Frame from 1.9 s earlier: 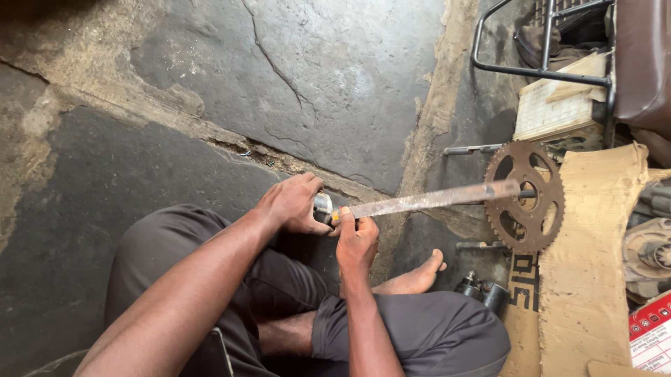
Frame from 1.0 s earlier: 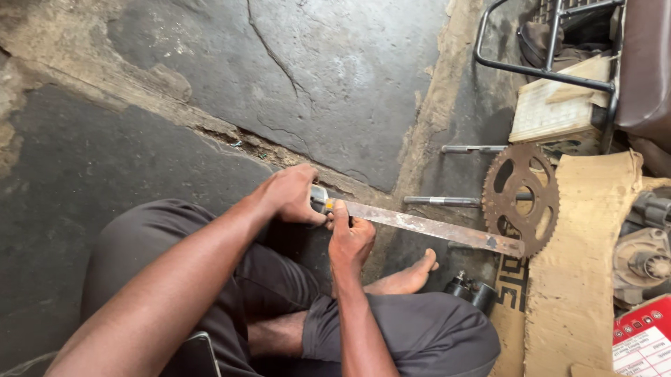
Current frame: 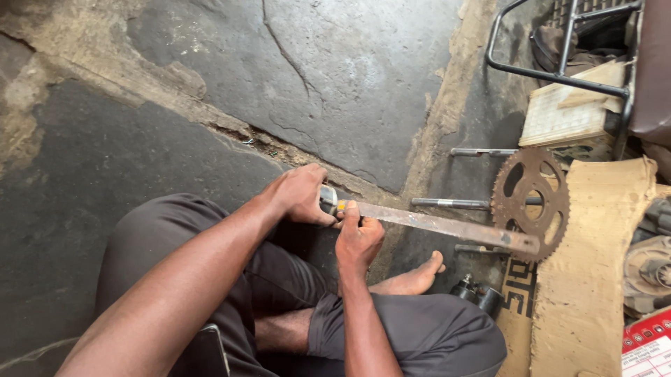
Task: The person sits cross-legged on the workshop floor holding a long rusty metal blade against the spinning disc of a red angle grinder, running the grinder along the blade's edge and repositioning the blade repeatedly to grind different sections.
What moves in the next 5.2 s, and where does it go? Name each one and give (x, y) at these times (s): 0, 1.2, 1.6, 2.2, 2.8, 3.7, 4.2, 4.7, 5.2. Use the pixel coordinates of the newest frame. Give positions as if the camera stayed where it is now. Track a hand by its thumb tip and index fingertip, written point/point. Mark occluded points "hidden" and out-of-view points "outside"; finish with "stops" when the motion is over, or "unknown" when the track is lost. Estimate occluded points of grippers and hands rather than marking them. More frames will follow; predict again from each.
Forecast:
long rusty hacksaw blade: (437, 225) (553, 348) (526, 328) (493, 303) (600, 313) (492, 231) (440, 192) (438, 197) (433, 188)
grinder-like motor with red band: (331, 201) (347, 209) (345, 207) (345, 206) (344, 206) (342, 207) (339, 205) stops
right hand: (350, 203)/(342, 213) (539, 312)/(545, 303) (515, 328)/(519, 305) (493, 313)/(497, 290) (528, 323)/(539, 306) (549, 287)/(557, 279) (358, 192)/(352, 202) (353, 194)/(349, 206) (350, 196)/(351, 208)

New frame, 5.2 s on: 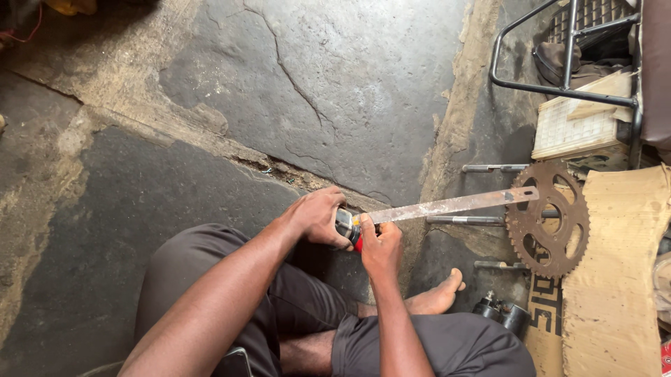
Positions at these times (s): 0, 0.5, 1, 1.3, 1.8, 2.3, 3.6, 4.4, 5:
long rusty hacksaw blade: (447, 206) (440, 204) (437, 206) (436, 205) (445, 213) (476, 231) (451, 226) (442, 241) (441, 241)
grinder-like motor with red band: (352, 230) (353, 232) (351, 236) (352, 238) (350, 239) (349, 250) (349, 221) (345, 222) (343, 226)
left hand: (347, 250)/(342, 206) (346, 250)/(345, 205) (344, 253)/(346, 208) (342, 254)/(346, 208) (339, 256)/(346, 212) (336, 267)/(344, 223) (354, 244)/(347, 201) (340, 257)/(341, 196) (336, 252)/(342, 197)
right hand: (365, 218)/(367, 229) (367, 221)/(364, 231) (366, 223)/(362, 230) (364, 224)/(362, 231) (371, 227)/(367, 233) (383, 229)/(377, 231) (366, 217)/(368, 221) (359, 213)/(364, 231) (361, 214)/(361, 230)

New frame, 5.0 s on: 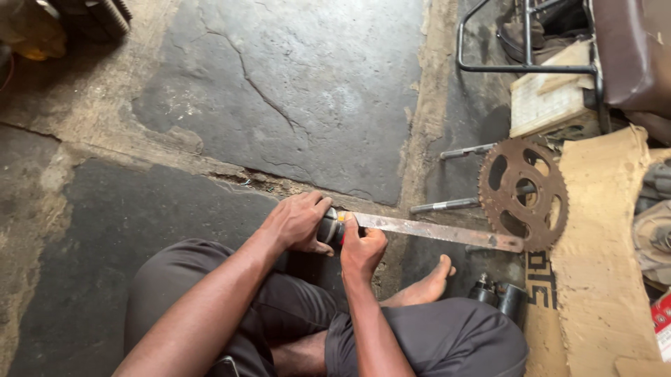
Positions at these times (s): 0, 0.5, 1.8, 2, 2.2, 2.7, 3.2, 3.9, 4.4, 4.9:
long rusty hacksaw blade: (430, 230) (433, 221) (429, 216) (431, 226) (435, 231) (440, 241) (433, 255) (438, 244) (439, 234) (438, 225)
right hand: (347, 214)/(350, 230) (348, 215)/(351, 231) (348, 216)/(350, 228) (348, 216)/(350, 226) (348, 213)/(352, 221) (351, 213)/(356, 224) (353, 214)/(356, 213) (355, 214)/(357, 219) stops

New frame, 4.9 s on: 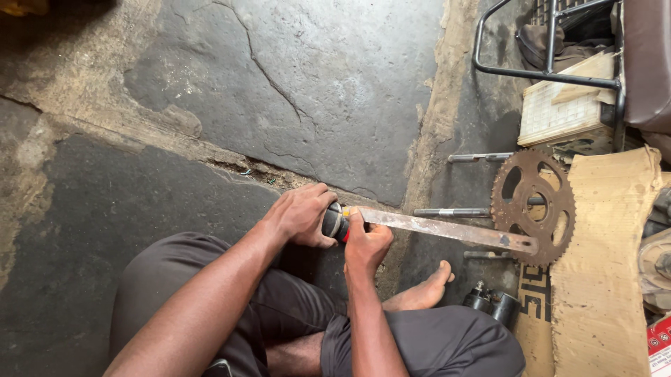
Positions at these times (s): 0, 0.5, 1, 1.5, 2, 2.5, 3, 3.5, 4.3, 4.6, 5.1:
long rusty hacksaw blade: (439, 228) (442, 220) (443, 194) (451, 211) (458, 219) (439, 228) (433, 242) (432, 245) (432, 242) (431, 246) (436, 271)
grinder-like motor with red band: (335, 223) (336, 223) (341, 222) (343, 226) (343, 228) (333, 233) (331, 231) (327, 234) (326, 233) (327, 234) (324, 242)
left hand: (330, 244)/(334, 198) (332, 244)/(333, 199) (329, 240)/(339, 199) (328, 241)/(343, 204) (327, 242)/(344, 206) (318, 241)/(341, 211) (328, 241)/(342, 199) (345, 201)/(341, 197) (343, 201)/(341, 196) (342, 203)/(342, 197) (339, 209)/(338, 207)
right hand: (355, 209)/(354, 215) (354, 210)/(355, 211) (358, 208)/(358, 212) (360, 215)/(366, 217) (360, 215)/(369, 219) (356, 222)/(352, 228) (353, 217)/(347, 227) (354, 221)/(348, 227) (354, 220)/(348, 228) (357, 222)/(352, 227) (360, 233)/(358, 230)

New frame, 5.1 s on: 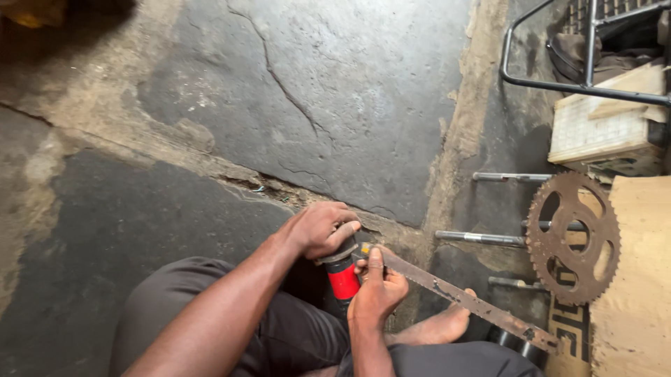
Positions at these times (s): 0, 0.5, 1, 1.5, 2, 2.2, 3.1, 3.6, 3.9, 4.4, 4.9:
long rusty hacksaw blade: (458, 296) (465, 286) (467, 280) (471, 287) (473, 275) (470, 288) (469, 278) (466, 281) (466, 284) (469, 269) (456, 260)
left hand: (355, 226)/(353, 224) (358, 223)/(358, 219) (362, 218)/(361, 214) stops

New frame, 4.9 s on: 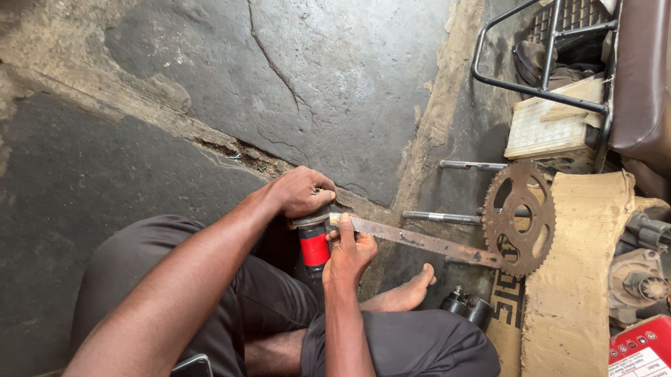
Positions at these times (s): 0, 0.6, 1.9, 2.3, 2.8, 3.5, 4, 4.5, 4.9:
long rusty hacksaw blade: (416, 240) (423, 252) (406, 241) (407, 232) (401, 227) (396, 228) (404, 221) (413, 235) (412, 236)
right hand: (345, 217)/(344, 218) (343, 221)/(344, 218) (345, 220)/(343, 223) (340, 217)/(339, 221) (332, 216)/(331, 223) (319, 224)/(320, 224) (331, 213)/(329, 219) (327, 223)/(329, 226) (329, 221)/(329, 230)

